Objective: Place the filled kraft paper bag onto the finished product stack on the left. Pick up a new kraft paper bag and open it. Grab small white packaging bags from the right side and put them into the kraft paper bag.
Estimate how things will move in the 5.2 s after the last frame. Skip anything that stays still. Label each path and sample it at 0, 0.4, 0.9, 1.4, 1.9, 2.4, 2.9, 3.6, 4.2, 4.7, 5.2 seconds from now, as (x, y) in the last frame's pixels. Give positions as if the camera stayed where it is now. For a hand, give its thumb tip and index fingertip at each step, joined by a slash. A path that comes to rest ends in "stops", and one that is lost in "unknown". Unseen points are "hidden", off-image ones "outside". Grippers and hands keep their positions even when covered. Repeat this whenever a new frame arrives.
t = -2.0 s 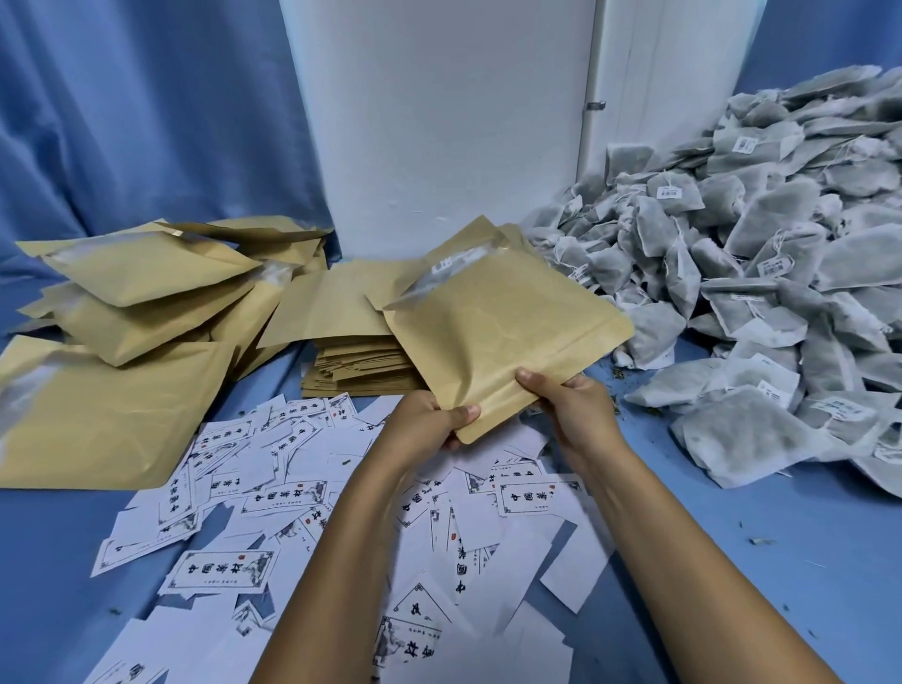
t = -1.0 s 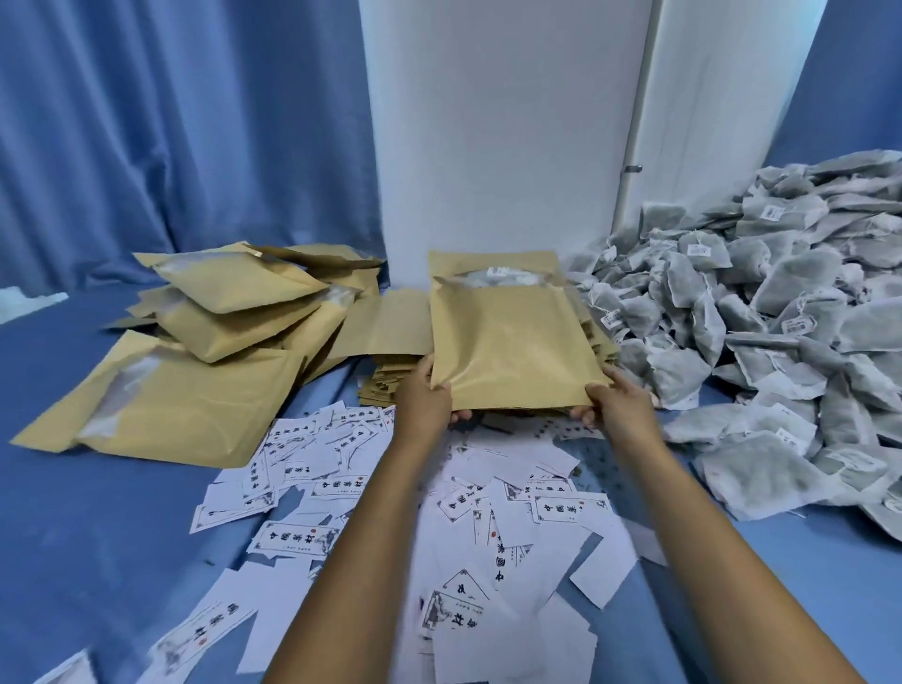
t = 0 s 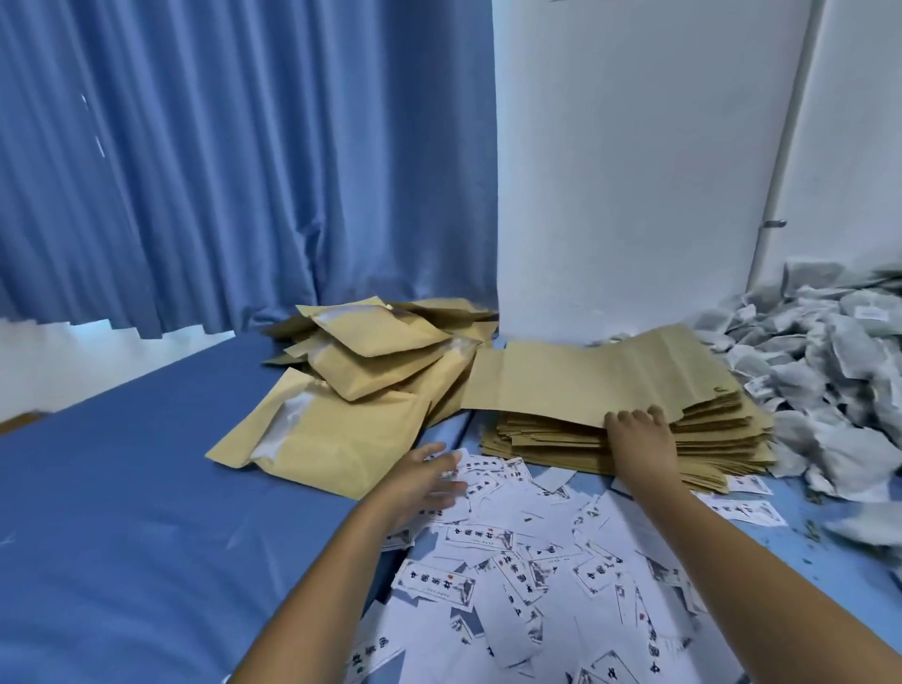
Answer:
kraft paper bag: (578, 382) (571, 430) (596, 477) (642, 497) (642, 498) (640, 496) (638, 496) (641, 523) (640, 533) (665, 503) (717, 502)
left hand: (461, 455)/(447, 447) (555, 435)/(545, 409) (698, 480)/(686, 460) (775, 515)/(771, 509) (778, 520)/(772, 516) (763, 512)/(769, 517) (756, 517)/(769, 514) (753, 505)/(766, 517) (696, 494)/(705, 501) (776, 509)/(779, 524) (887, 523)/(900, 547)
right hand: (623, 434)/(611, 421) (594, 509)/(608, 512) (702, 485)/(701, 476) (758, 504)/(740, 511) (766, 506)/(760, 514) (764, 512)/(759, 514) (764, 510)/(764, 517) (747, 527)/(735, 527) (773, 540)/(776, 527) (728, 545)/(726, 535) unknown

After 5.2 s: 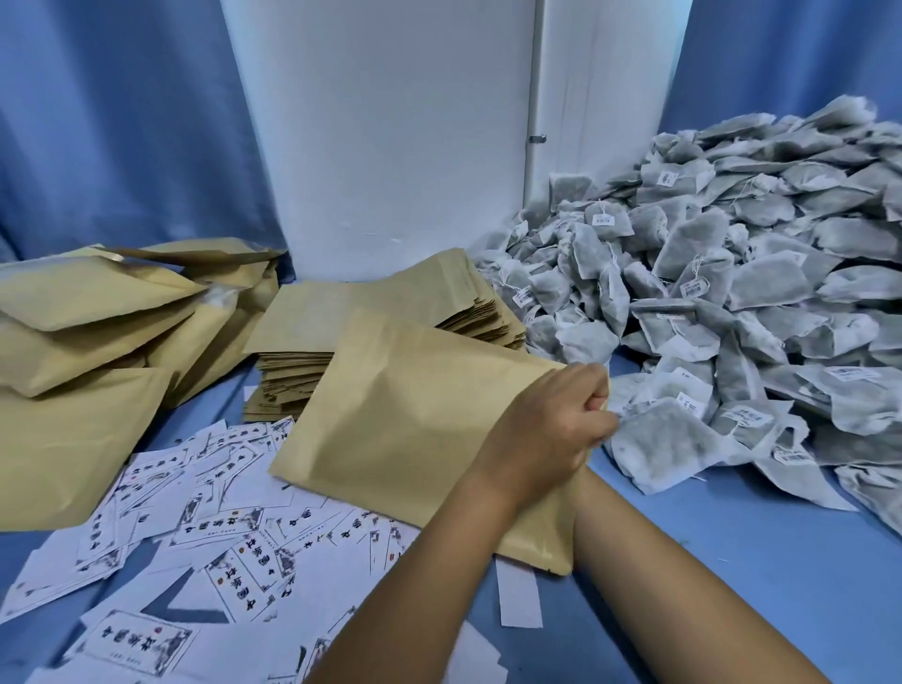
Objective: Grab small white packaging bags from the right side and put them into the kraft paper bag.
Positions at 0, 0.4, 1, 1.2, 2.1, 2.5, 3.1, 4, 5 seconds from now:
kraft paper bag: (423, 430) (397, 452) (376, 482) (376, 480) (375, 482) (369, 488) (345, 467) (389, 472) (428, 457)
handful of white tea sachets: (660, 426) (660, 426) (653, 393) (634, 393) (567, 403) (523, 395) hidden hidden hidden
left hand: (571, 409)/(578, 429) (536, 375)/(541, 387) (492, 411)/(507, 413) (494, 415)/(507, 414) (484, 396)/(494, 403) (495, 404)/(499, 408) (520, 402)/(520, 407) (500, 394)/(510, 401) (538, 403)/(554, 415)

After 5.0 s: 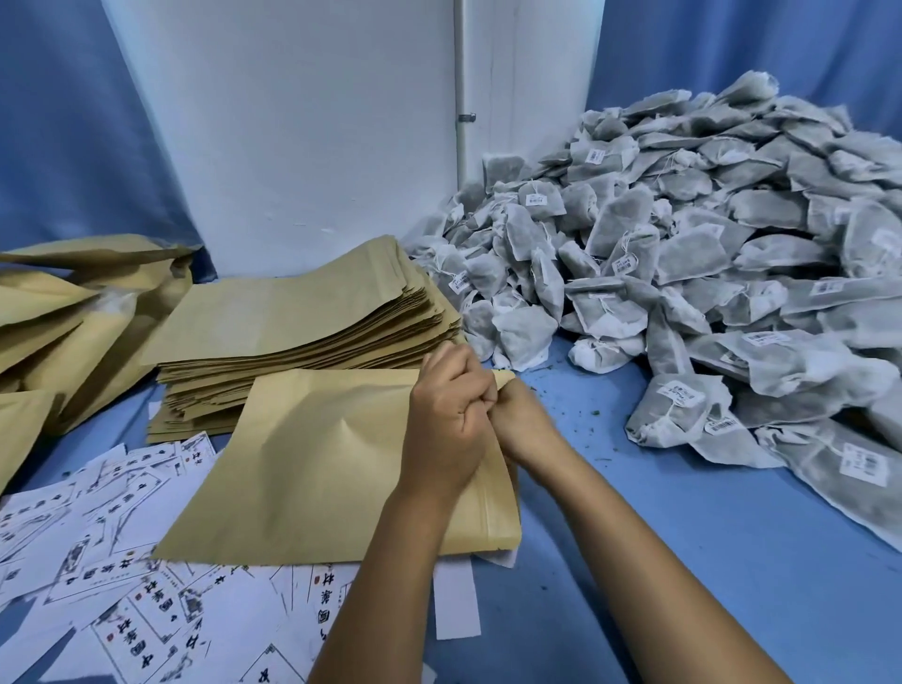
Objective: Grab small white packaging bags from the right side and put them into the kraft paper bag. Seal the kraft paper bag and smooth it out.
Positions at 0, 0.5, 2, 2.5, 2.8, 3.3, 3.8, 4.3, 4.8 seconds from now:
kraft paper bag: (352, 465) (343, 464) (331, 467) (310, 395) (196, 473) (153, 542) (140, 551) (231, 511) (238, 502)
printed white label card: hidden hidden hidden hidden hidden (406, 432) (412, 396) hidden hidden
left hand: (466, 395)/(481, 407) (456, 384)/(474, 391) (470, 393)/(482, 396) (559, 390)/(573, 410) (404, 359)/(420, 364) (315, 416)/(325, 424) (308, 421)/(323, 429) (369, 428)/(382, 440) (360, 418)/(378, 435)
right hand: (489, 414)/(464, 425) (617, 409)/(620, 384) (507, 451)/(461, 449) unknown

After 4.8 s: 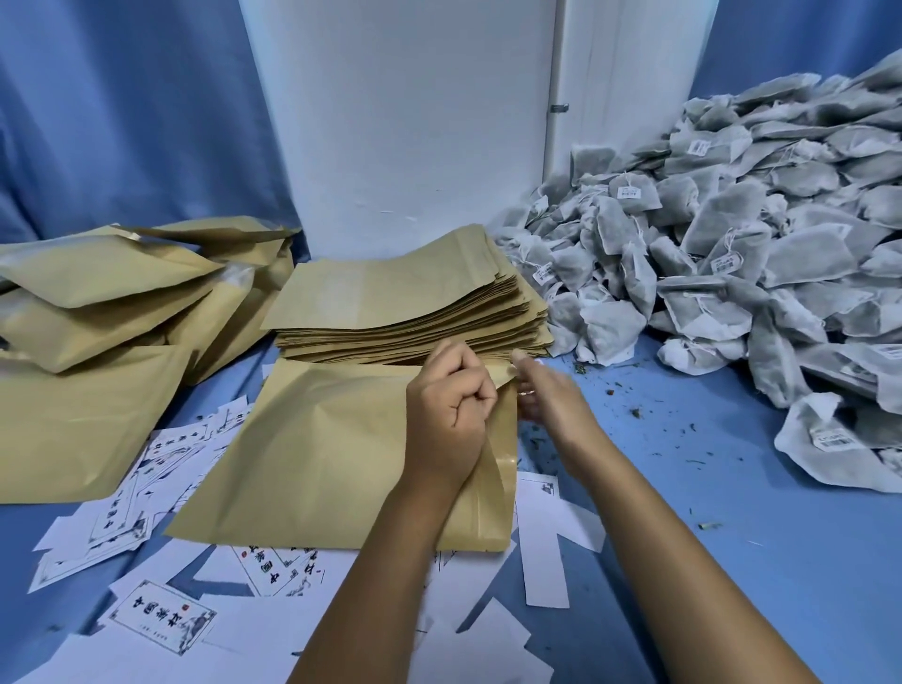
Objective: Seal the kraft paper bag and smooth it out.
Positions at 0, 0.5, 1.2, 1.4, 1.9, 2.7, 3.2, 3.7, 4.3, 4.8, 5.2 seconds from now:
kraft paper bag: (352, 454) (347, 369) (442, 343) (462, 339) (457, 341) (439, 337) (438, 340) (443, 342) (442, 333) (434, 323) (426, 333)
left hand: (465, 390)/(483, 407) (431, 360)/(436, 337) (481, 403)/(478, 398) (462, 422)/(462, 401) (446, 426)/(443, 394) (436, 420)/(433, 390) (436, 417)/(432, 387) (440, 420)/(437, 389) (446, 410)/(442, 382) (448, 401)/(443, 376) (449, 400)/(442, 379)
right hand: (508, 360)/(508, 388) (491, 355)/(470, 349) (544, 356)/(542, 352) (568, 352)/(573, 350) (577, 355)/(581, 359) (532, 380)/(552, 392) (505, 386)/(509, 396) (500, 394)/(503, 396) (467, 417)/(467, 401) (450, 428)/(450, 409) (441, 441)/(443, 420)

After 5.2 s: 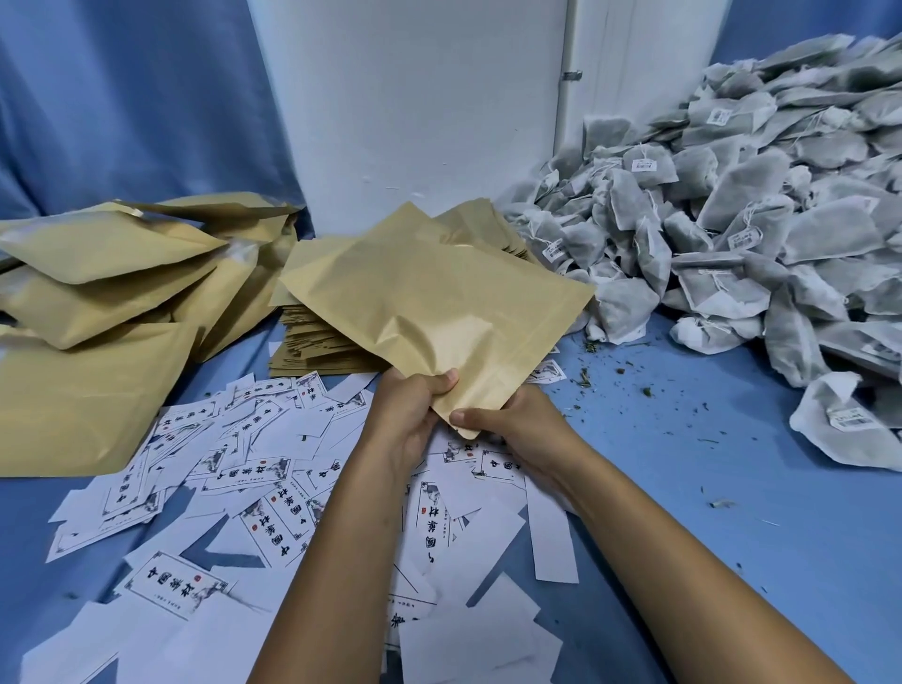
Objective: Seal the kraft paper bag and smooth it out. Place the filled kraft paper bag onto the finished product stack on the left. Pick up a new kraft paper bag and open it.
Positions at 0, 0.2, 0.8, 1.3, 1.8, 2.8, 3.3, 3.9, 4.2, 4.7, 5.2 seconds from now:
kraft paper bag: (434, 310) (437, 315) (450, 324) (466, 323) (479, 304) (68, 161) (194, 214) stops
kraft paper bag: (307, 257) (307, 257) (307, 257) (307, 257) (307, 257) (307, 257) (381, 253) (355, 256) (372, 334) (488, 447) (491, 449)
left hand: (458, 377)/(451, 356) (460, 378)/(453, 355) (451, 391)/(447, 358) (450, 398)/(450, 366) (458, 356)/(433, 354) outside (178, 372)/(186, 380) (310, 348)/(277, 293) (352, 403)/(385, 350) (574, 410)/(580, 426) (618, 350)/(593, 385)
right hand: (450, 418)/(452, 398) (463, 399)/(461, 387) (525, 353)/(529, 355) (566, 339)/(571, 341) (602, 313)/(560, 333) (203, 223)/(202, 218) (439, 323)/(426, 305) (433, 326)/(421, 321) (500, 313)/(513, 296) (599, 367)/(585, 378) (605, 354)/(593, 361)

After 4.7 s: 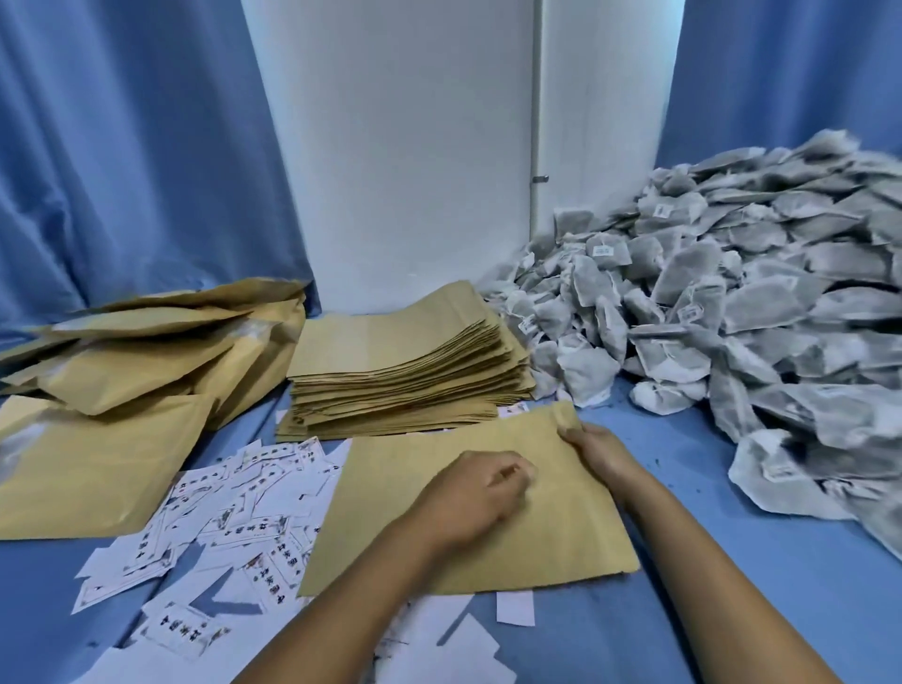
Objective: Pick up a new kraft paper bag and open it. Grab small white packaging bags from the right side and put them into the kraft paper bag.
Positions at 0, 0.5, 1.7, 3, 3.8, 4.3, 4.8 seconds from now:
kraft paper bag: (458, 501) (460, 503) (445, 501) (420, 525) (420, 516) (423, 482) (467, 483)
left hand: (529, 466)/(537, 480) (571, 413)/(555, 445) (542, 431)/(539, 445) (526, 437)/(536, 446) (502, 434)/(517, 438) (556, 412)/(570, 421) (569, 382)/(581, 399)
right hand: (561, 428)/(551, 439) (560, 417)/(551, 423) (564, 456)/(562, 461) (540, 458)/(538, 456) (547, 451)/(547, 449) unknown

